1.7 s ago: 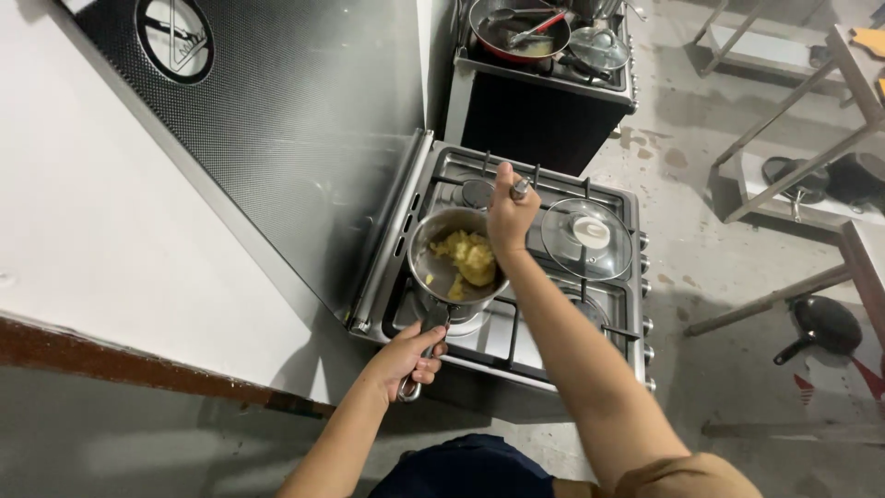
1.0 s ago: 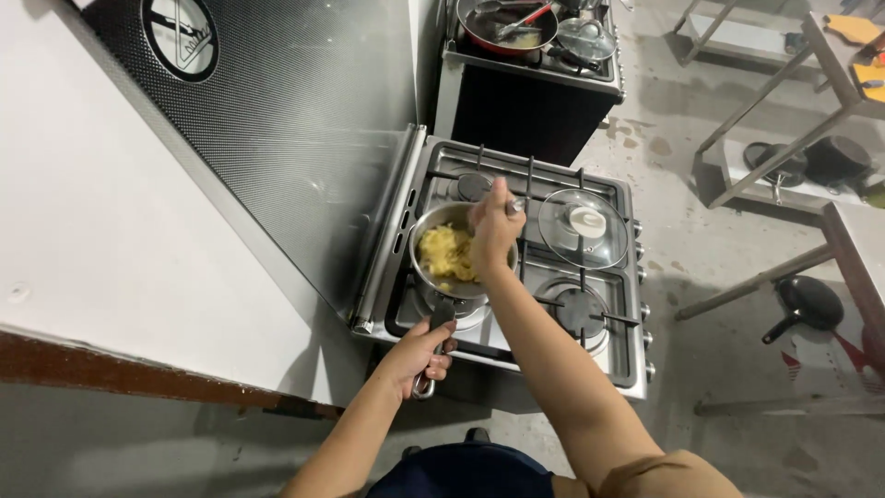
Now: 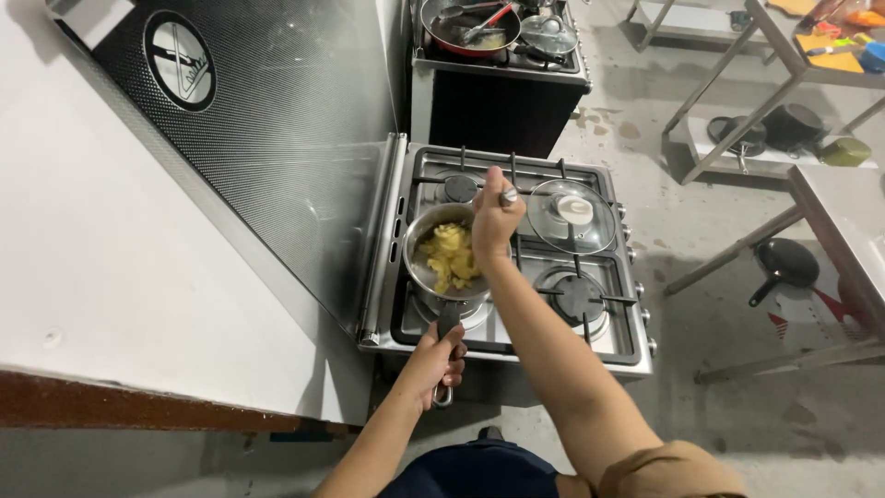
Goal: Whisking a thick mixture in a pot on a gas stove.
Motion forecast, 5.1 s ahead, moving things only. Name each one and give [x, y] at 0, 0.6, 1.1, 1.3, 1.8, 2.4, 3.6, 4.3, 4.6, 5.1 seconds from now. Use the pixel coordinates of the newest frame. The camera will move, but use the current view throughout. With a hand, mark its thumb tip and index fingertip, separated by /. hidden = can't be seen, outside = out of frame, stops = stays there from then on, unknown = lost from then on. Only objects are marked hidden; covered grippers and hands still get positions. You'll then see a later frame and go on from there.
steel saucepan with long dark handle: [451, 256] [459, 257] [478, 255] [484, 258] [484, 259] [466, 252] [468, 263] [446, 262] [446, 263] [457, 256]
metal wire whisk: [477, 225] [492, 227] [511, 221] [521, 233] [539, 253] [517, 280] [486, 276] [492, 254] [493, 289] [479, 279]
left hand: [461, 329]/[456, 331] [469, 334]/[463, 335] [481, 342]/[474, 341] [490, 346]/[481, 346] [486, 345]/[482, 340] [474, 339]/[469, 344] [472, 354]/[459, 340] [460, 352]/[452, 347] [459, 349]/[452, 344] [468, 345]/[459, 342]
right hand: [498, 172]/[488, 204] [513, 174]/[504, 205] [516, 166]/[511, 203] [552, 189]/[536, 219] [590, 209]/[572, 242] [516, 286]/[518, 288] [496, 311]/[500, 283] [515, 287]/[499, 260] [503, 293]/[497, 285] [502, 289]/[486, 286]

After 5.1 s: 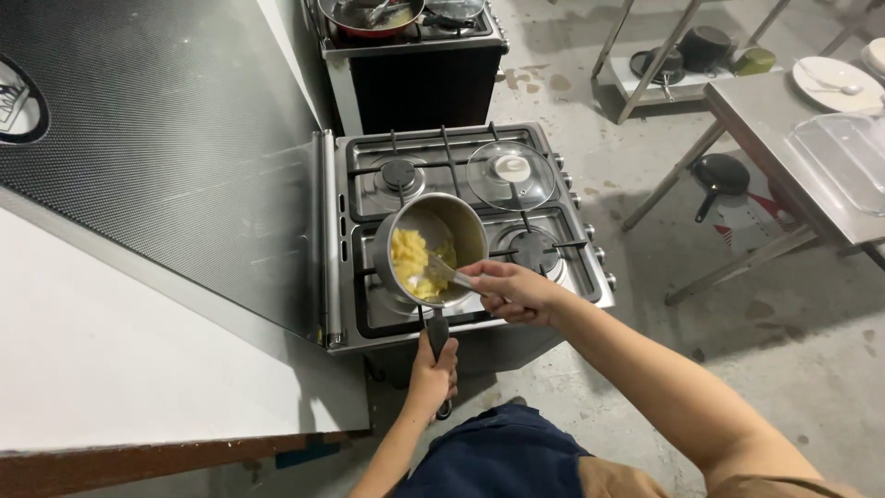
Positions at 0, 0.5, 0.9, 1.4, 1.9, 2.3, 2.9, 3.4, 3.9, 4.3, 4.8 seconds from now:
steel saucepan with long dark handle: [433, 253] [420, 252] [423, 253] [437, 257] [439, 268] [434, 274] [441, 273] [429, 279] [423, 278] [425, 284] [422, 277]
metal wire whisk: [454, 275] [480, 279] [477, 272] [496, 265] [489, 267] [466, 259] [448, 241] [432, 268] [416, 261] [411, 269] [426, 256]
left hand: [456, 342]/[448, 340] [433, 331]/[428, 333] [413, 327]/[411, 325] [423, 341]/[397, 327] [423, 349]/[402, 342] [422, 357]/[401, 349] [430, 356]/[410, 348] [430, 360]/[411, 352] [426, 362]/[409, 356] stops
right hand: [476, 282]/[463, 280] [501, 304]/[489, 280] [494, 294]/[481, 275] [512, 283]/[500, 267] [512, 285]/[501, 272] [485, 259]/[480, 243] [434, 195]/[442, 203] [424, 200]/[442, 230] [417, 194]/[434, 226] [407, 199]/[427, 230] [424, 187]/[441, 219]

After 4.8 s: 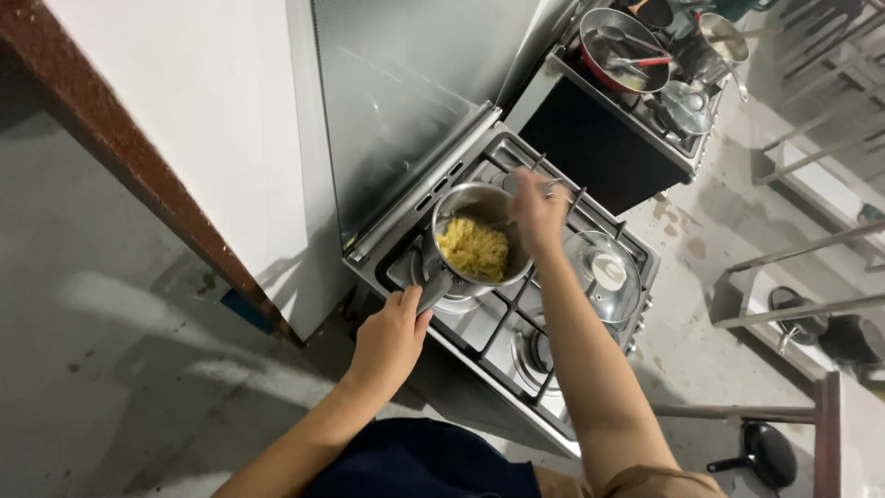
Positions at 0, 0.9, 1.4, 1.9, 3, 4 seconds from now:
steel saucepan with long dark handle: [480, 238] [491, 234] [500, 233] [521, 225] [712, 228] [712, 228]
metal wire whisk: [509, 223] [530, 205] [575, 200] [589, 208] [752, 230] [752, 230]
left hand: [431, 314]/[417, 296] [430, 313]/[417, 293] [426, 315]/[412, 296] [433, 307]/[420, 289] [549, 288]/[550, 287] [506, 418]/[492, 410]
right hand: [532, 166]/[524, 201] [497, 160]/[490, 189] [509, 159]/[502, 192] [504, 175]/[499, 204] [647, 277]/[636, 282] [538, 265]/[522, 274]

